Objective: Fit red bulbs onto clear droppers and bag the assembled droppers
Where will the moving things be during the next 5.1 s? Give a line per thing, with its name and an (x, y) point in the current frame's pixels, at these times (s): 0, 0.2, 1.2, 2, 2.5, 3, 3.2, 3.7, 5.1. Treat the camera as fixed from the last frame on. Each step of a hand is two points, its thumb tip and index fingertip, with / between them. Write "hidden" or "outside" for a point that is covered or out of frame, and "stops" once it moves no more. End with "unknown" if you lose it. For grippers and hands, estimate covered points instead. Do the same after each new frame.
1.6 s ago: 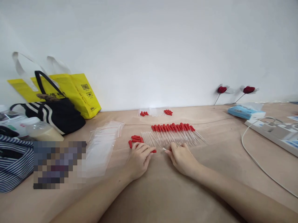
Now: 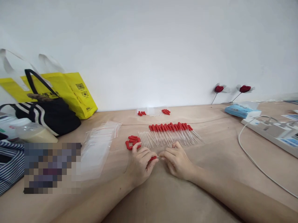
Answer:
red rubber bulb: (153, 159) (152, 156) (150, 128) stops
clear dropper tube: (161, 157) (160, 155) (155, 137) stops
red rubber bulb: hidden hidden hidden hidden (136, 144) (139, 143) (141, 145) (146, 147) (154, 158)
clear dropper tube: hidden hidden hidden hidden hidden (154, 135) (166, 144) (168, 149) (163, 157)
left hand: (156, 158)/(157, 160) (156, 156)/(156, 158) (139, 146)/(139, 142) (139, 146)/(139, 144) (138, 146)/(138, 144) (141, 143)/(142, 143) (142, 146)/(144, 146) (148, 148)/(149, 147) (156, 158)/(159, 159)
right hand: (165, 157)/(159, 159) (163, 155)/(158, 156) (158, 134)/(158, 134) (155, 136)/(155, 137) (151, 137)/(153, 138) (157, 138)/(156, 139) (171, 147)/(170, 150) (173, 153)/(167, 152) (172, 159)/(165, 158)

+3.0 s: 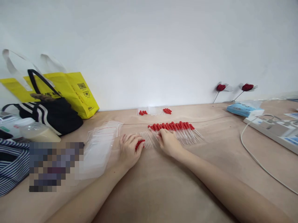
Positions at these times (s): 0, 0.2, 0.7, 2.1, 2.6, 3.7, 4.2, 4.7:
red rubber bulb: (141, 142) (143, 144) (149, 146) (156, 157) (157, 158) (156, 158) (155, 154) (151, 127)
clear dropper tube: (156, 134) (168, 143) (170, 148) (165, 156) (164, 157) (163, 157) (162, 156) (155, 135)
left hand: (142, 142)/(144, 142) (144, 145)/(146, 145) (150, 147)/(150, 146) (158, 157)/(160, 158) (159, 158)/(161, 160) (159, 159)/(161, 160) (155, 155)/(158, 152) (130, 146)/(132, 142)
right hand: (159, 137)/(158, 138) (172, 146)/(172, 149) (175, 152)/(169, 151) (174, 158)/(167, 157) (171, 158)/(164, 158) (168, 157)/(165, 158) (164, 156)/(166, 158) (154, 133)/(155, 132)

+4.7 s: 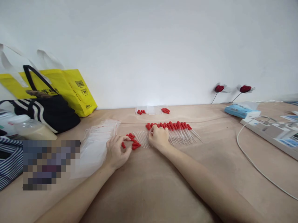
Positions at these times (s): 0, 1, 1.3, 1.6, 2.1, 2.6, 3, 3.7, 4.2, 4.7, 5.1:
red rubber bulb: (123, 145) (123, 141) (126, 142) (131, 144) (152, 150) (151, 151) (154, 155) (150, 155) (149, 130) (145, 128) hidden
clear dropper tube: hidden hidden hidden (159, 142) (163, 149) (161, 152) (161, 155) (159, 155) (154, 136) (149, 135) hidden
left hand: (127, 145)/(129, 141) (124, 141)/(126, 139) (129, 142)/(129, 136) (134, 145)/(134, 142) (153, 152)/(157, 149) (155, 151)/(156, 152) (156, 155)/(157, 157) (156, 156)/(156, 156) (128, 142)/(131, 140) (134, 145)/(137, 144) (134, 143)/(135, 142)
right hand: (152, 132)/(152, 131) (148, 137)/(151, 139) (147, 137)/(149, 141) (160, 143)/(160, 145) (170, 153)/(164, 151) (167, 156)/(160, 152) (169, 156)/(159, 155) (166, 156)/(160, 155) (155, 138)/(154, 137) (148, 135)/(149, 137) (147, 137)/(148, 138)

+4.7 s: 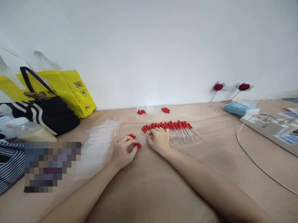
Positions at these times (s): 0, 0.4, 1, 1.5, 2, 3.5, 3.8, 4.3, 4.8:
red rubber bulb: (136, 145) (136, 143) (147, 153) (156, 151) (153, 152) (148, 128) (145, 128) stops
clear dropper tube: hidden hidden (162, 144) (166, 151) (162, 153) (154, 135) (150, 135) hidden hidden
left hand: (135, 145)/(138, 145) (135, 143)/(136, 143) (149, 152)/(151, 150) (157, 153)/(160, 152) (155, 153)/(157, 153) (138, 149)/(139, 146) (137, 149)/(137, 147) (136, 148)/(137, 149) (137, 149)/(140, 147)
right hand: (149, 135)/(150, 136) (148, 137)/(149, 138) (173, 146)/(163, 141) (174, 154)/(167, 152) (172, 157)/(163, 155) (156, 136)/(155, 135) (152, 134)/(152, 133) (145, 136)/(147, 136) (148, 135)/(147, 135)

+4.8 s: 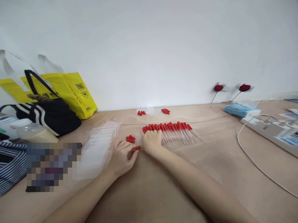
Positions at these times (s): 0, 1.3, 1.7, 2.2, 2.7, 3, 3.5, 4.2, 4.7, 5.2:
red rubber bulb: (137, 149) (151, 148) (152, 152) (153, 153) (151, 152) (149, 131) (144, 130) (142, 132) stops
clear dropper tube: hidden (161, 148) (160, 151) (160, 152) (158, 152) (156, 136) (148, 136) hidden hidden (148, 139)
red rubber bulb: (134, 150) (134, 150) (134, 150) (134, 150) (134, 150) (134, 150) (134, 150) (138, 155) (138, 151) (150, 151)
clear dropper tube: hidden hidden hidden hidden hidden hidden hidden hidden (142, 141) (166, 148)
left hand: (137, 150)/(139, 148) (153, 149)/(155, 148) (153, 152)/(155, 153) (155, 154)/(156, 156) (152, 153)/(154, 152) (143, 154)/(139, 147) (139, 155)/(137, 155) (138, 156)/(137, 157) (138, 153)/(138, 154) (152, 152)/(154, 152)
right hand: (147, 136)/(147, 136) (167, 150)/(162, 149) (169, 153)/(161, 152) (167, 153)/(161, 153) (162, 153)/(162, 154) (157, 138)/(156, 138) (148, 134)/(149, 131) (142, 140)/(145, 141) (143, 138)/(145, 140) (177, 151)/(168, 149)

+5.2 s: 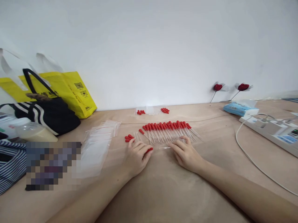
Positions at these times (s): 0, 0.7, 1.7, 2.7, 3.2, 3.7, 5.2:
red rubber bulb: (149, 150) (153, 151) (150, 149) (142, 125) (143, 129) stops
clear dropper tube: (165, 147) (161, 151) (160, 151) (143, 136) (143, 139) stops
left hand: (151, 151)/(153, 151) (154, 151)/(157, 152) (154, 151)/(153, 143) (147, 129)/(145, 126) (136, 128)/(135, 129) (138, 133)/(140, 130) (139, 133)/(133, 138)
right hand: (176, 150)/(167, 148) (172, 153)/(163, 152) (166, 153)/(160, 152) (165, 156)/(163, 153) (166, 154)/(165, 156) stops

